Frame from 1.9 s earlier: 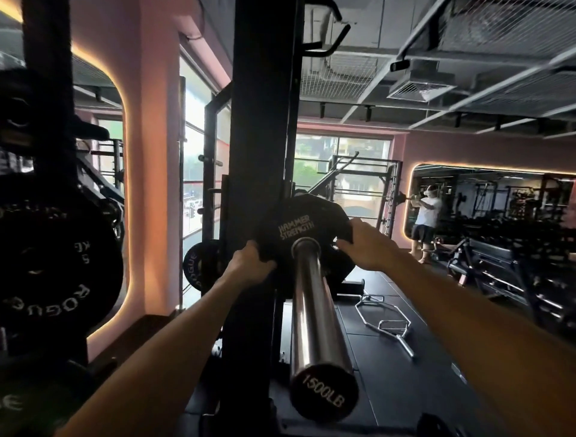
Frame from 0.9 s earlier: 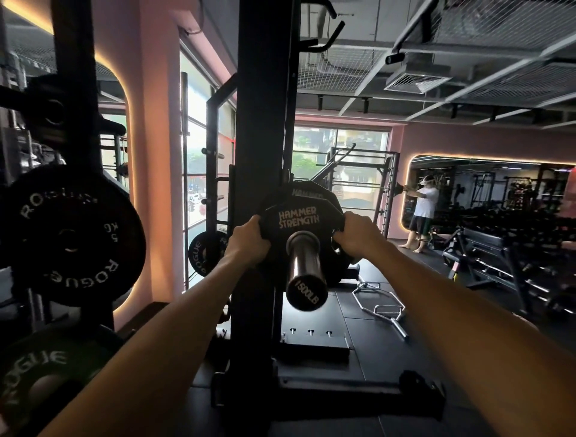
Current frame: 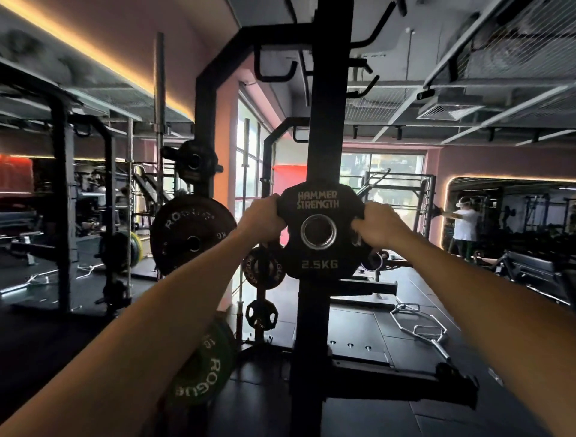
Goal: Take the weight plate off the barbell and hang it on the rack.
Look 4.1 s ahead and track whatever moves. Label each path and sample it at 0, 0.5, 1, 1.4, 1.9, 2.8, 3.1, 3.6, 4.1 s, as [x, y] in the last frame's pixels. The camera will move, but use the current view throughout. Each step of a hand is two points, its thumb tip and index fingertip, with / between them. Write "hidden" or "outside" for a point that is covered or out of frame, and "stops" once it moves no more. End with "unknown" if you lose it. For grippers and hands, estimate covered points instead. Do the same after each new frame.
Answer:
black 2.5 kg Hammer Strength plate: [319, 232] [138, 226] [119, 208] [141, 171] [164, 149] [193, 161] stops
left hand: [275, 220]/[275, 206] [107, 214]/[113, 203] [94, 197]/[100, 186] [123, 163]/[124, 155] [148, 144]/[150, 136] [178, 153]/[178, 147] [180, 154]/[179, 146] [172, 193]/[175, 183] [148, 213]/[152, 206]
right hand: [348, 222]/[354, 223] [173, 219]/[177, 224] [142, 198]/[149, 199] [163, 164]/[162, 169] [180, 145]/[182, 151] [216, 162]/[214, 157] [214, 162]/[214, 156] [193, 189]/[211, 185] [169, 214]/[195, 207]

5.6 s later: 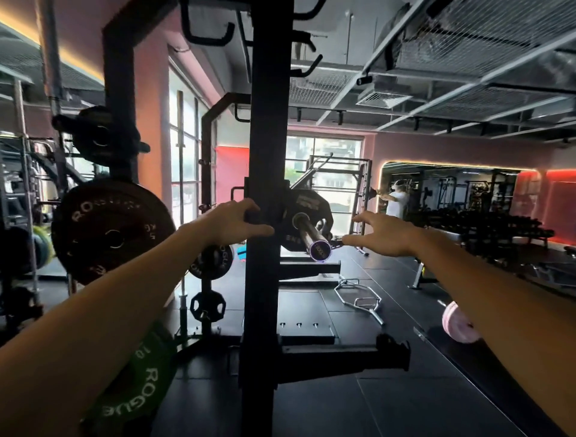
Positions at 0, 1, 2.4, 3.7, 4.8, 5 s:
black 5 kg Hammer Strength plate: [304, 221] [301, 221] [322, 255] outside [55, 245] [69, 250]
left hand: [275, 229]/[262, 210] [280, 211]/[273, 201] [282, 233]/[280, 234] outside [14, 226]/[13, 225] [33, 234]/[29, 234]
right hand: [343, 235]/[354, 216] [320, 225]/[329, 224] [365, 247]/[368, 249] outside [88, 237]/[93, 236] [100, 244]/[105, 246]

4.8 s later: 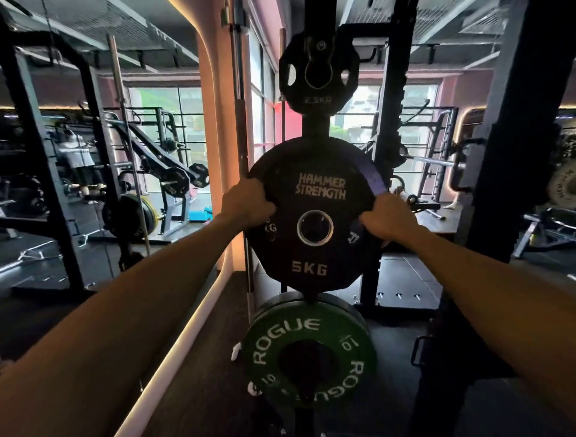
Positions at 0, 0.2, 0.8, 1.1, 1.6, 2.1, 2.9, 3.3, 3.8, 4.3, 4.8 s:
black 5 kg Hammer Strength plate: [315, 228] [312, 233] [315, 230] [313, 222] [314, 215] stops
left hand: [268, 204]/[262, 202] [271, 212]/[265, 212] [282, 211]/[274, 195] [285, 205]/[274, 194] [286, 202]/[277, 189] [290, 206]/[279, 187] [328, 235]/[294, 214] [495, 314]/[399, 251] outside outside outside
right hand: [364, 217]/[372, 215] [356, 225]/[363, 228] [348, 223]/[362, 213] [346, 216]/[361, 200] [345, 208]/[358, 197] [339, 217]/[356, 202] [384, 244]/[388, 219] outside/[567, 233] outside outside outside

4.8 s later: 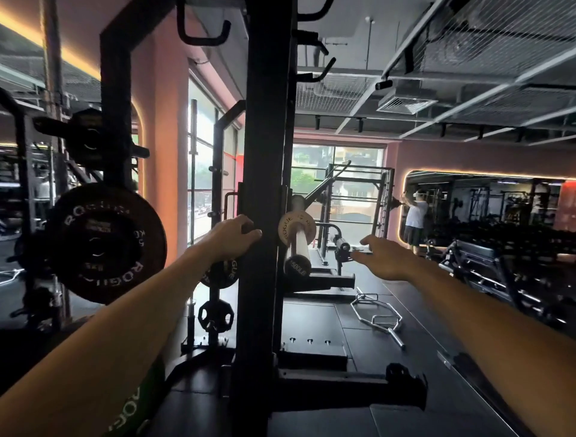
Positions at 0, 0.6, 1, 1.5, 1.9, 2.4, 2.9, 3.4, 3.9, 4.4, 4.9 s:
small white Rogue plate: [296, 229] [297, 230] [298, 231] [299, 237] [298, 254] [274, 256] [29, 249] outside outside [31, 136] [70, 131]
left hand: [261, 230]/[253, 224] [282, 222]/[279, 217] [281, 226]/[281, 223] [277, 236]/[279, 230] [269, 251]/[274, 243] [229, 240]/[237, 230] outside outside outside outside [41, 121]/[45, 119]
right hand: [349, 250]/[360, 240] [311, 224]/[320, 220] [312, 232]/[314, 230] [314, 232]/[316, 236] [320, 248]/[321, 253] [305, 251]/[305, 257] [41, 246]/[66, 246] outside outside/[2, 182] [36, 130]/[48, 135] [74, 127]/[81, 130]

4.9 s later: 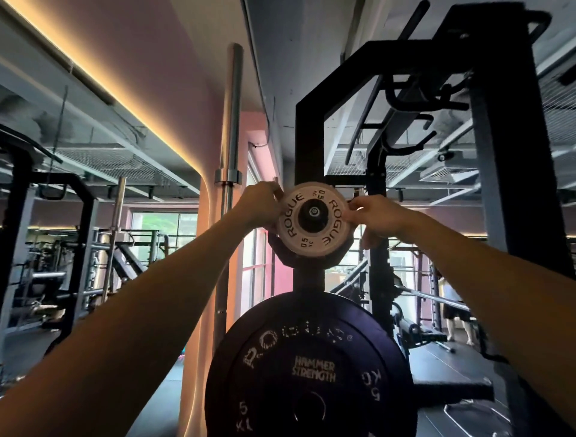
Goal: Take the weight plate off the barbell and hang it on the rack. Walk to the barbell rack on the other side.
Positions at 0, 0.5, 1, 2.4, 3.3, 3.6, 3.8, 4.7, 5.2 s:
left hand: [283, 206]/[283, 202] [288, 208]/[276, 207] [286, 231]/[281, 224] unknown
right hand: [343, 213]/[345, 216] [335, 224]/[342, 242] [333, 237]/[344, 248] unknown

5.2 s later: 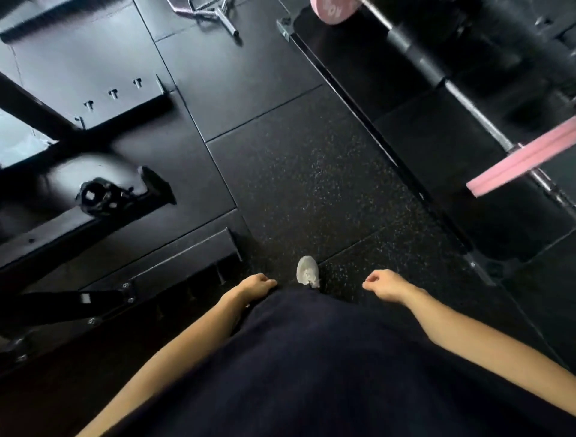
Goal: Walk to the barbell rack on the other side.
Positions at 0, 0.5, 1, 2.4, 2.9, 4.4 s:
left hand: [276, 284]/[271, 291] [278, 143]/[274, 156] [267, 53]/[267, 70] outside outside outside
right hand: [363, 283]/[365, 285] [353, 129]/[354, 132] [324, 27]/[326, 33] outside outside outside

